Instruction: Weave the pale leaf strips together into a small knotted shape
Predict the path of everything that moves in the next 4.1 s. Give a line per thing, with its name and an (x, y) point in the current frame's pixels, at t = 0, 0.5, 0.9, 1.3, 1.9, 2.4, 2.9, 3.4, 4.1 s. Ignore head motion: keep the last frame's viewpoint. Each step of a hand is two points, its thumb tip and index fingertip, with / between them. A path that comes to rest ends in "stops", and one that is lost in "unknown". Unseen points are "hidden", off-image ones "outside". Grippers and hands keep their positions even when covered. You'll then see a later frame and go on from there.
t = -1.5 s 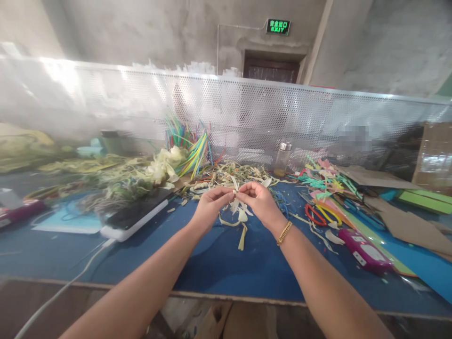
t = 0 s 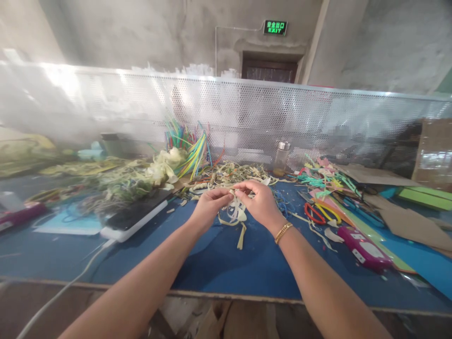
left hand: (234, 196)/(235, 198) (234, 196)/(235, 191) (231, 195)/(230, 191) (227, 192)/(225, 189) (229, 196)/(232, 195) (229, 196)/(232, 194) (230, 196)/(232, 195) (229, 195)/(231, 194) (231, 191)/(228, 190)
right hand: (238, 193)/(234, 190) (234, 197)/(236, 194) (243, 192)/(241, 191) (242, 191)/(242, 198) (240, 193)/(239, 204) (235, 198)/(242, 203) (239, 190)/(241, 207) (236, 198)/(238, 200) (236, 192)/(237, 192)

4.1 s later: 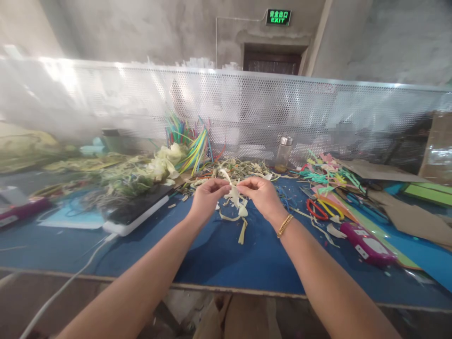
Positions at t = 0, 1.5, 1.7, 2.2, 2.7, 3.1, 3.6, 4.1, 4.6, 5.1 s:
right hand: (237, 188)/(238, 188) (235, 188)/(235, 189) (236, 187)/(237, 188) (235, 188)/(237, 189) (235, 185)/(238, 187) (234, 185)/(236, 188) (245, 185)/(249, 181) (237, 193)/(228, 189) (234, 193)/(230, 194) (233, 192)/(236, 194)

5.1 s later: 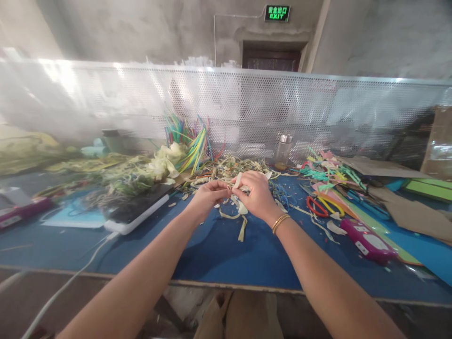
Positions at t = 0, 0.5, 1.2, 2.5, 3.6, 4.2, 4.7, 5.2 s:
left hand: (233, 193)/(229, 190) (237, 200)/(234, 191) (232, 194)/(226, 186) (234, 195)/(228, 186) (243, 206)/(238, 202) (229, 183)/(222, 184) (233, 189)/(226, 185) (227, 183)/(223, 183)
right hand: (233, 190)/(236, 192) (235, 197)/(239, 196) (240, 184)/(241, 183) (237, 195)/(237, 201) (239, 180)/(238, 179) (239, 182)/(241, 183) (234, 191)/(236, 194) (234, 192)/(236, 194)

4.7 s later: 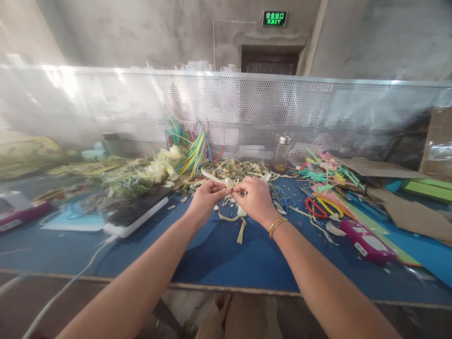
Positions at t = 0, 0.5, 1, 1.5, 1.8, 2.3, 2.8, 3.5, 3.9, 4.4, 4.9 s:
left hand: (231, 191)/(225, 187) (226, 185)/(222, 185) (235, 194)/(233, 196) (234, 193)/(232, 197) (234, 194)/(229, 194) (232, 194)/(230, 193) (234, 194)/(231, 192) (232, 193)/(225, 192) (229, 189)/(226, 187) (232, 191)/(234, 186) (232, 190)/(233, 192)
right hand: (233, 193)/(235, 196) (232, 194)/(234, 196) (233, 188)/(234, 190) (237, 184)/(240, 192) (234, 195)/(238, 198) (239, 193)/(242, 196) (240, 185)/(240, 188) (238, 183)/(241, 183) (232, 193)/(234, 196) (237, 189)/(237, 191) (238, 189)/(240, 193)

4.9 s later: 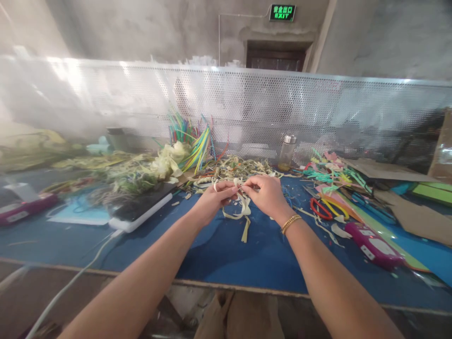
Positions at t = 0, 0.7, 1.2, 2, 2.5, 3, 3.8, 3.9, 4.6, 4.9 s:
left hand: (238, 188)/(238, 190) (240, 197)/(234, 200) (236, 191)/(238, 187) (237, 192)/(231, 191) (240, 193)/(240, 195) (242, 197)/(242, 202) (240, 193)/(237, 195) (239, 191)/(236, 193) (237, 192)/(234, 196) (226, 184)/(236, 177)
right hand: (243, 187)/(245, 191) (246, 189)/(248, 194) (249, 185)/(246, 187) (234, 200)/(239, 205) (242, 186)/(242, 189) (241, 186)/(241, 190) (241, 193)/(242, 193) (241, 193)/(242, 190) (248, 190)/(250, 195) (247, 185)/(249, 189)

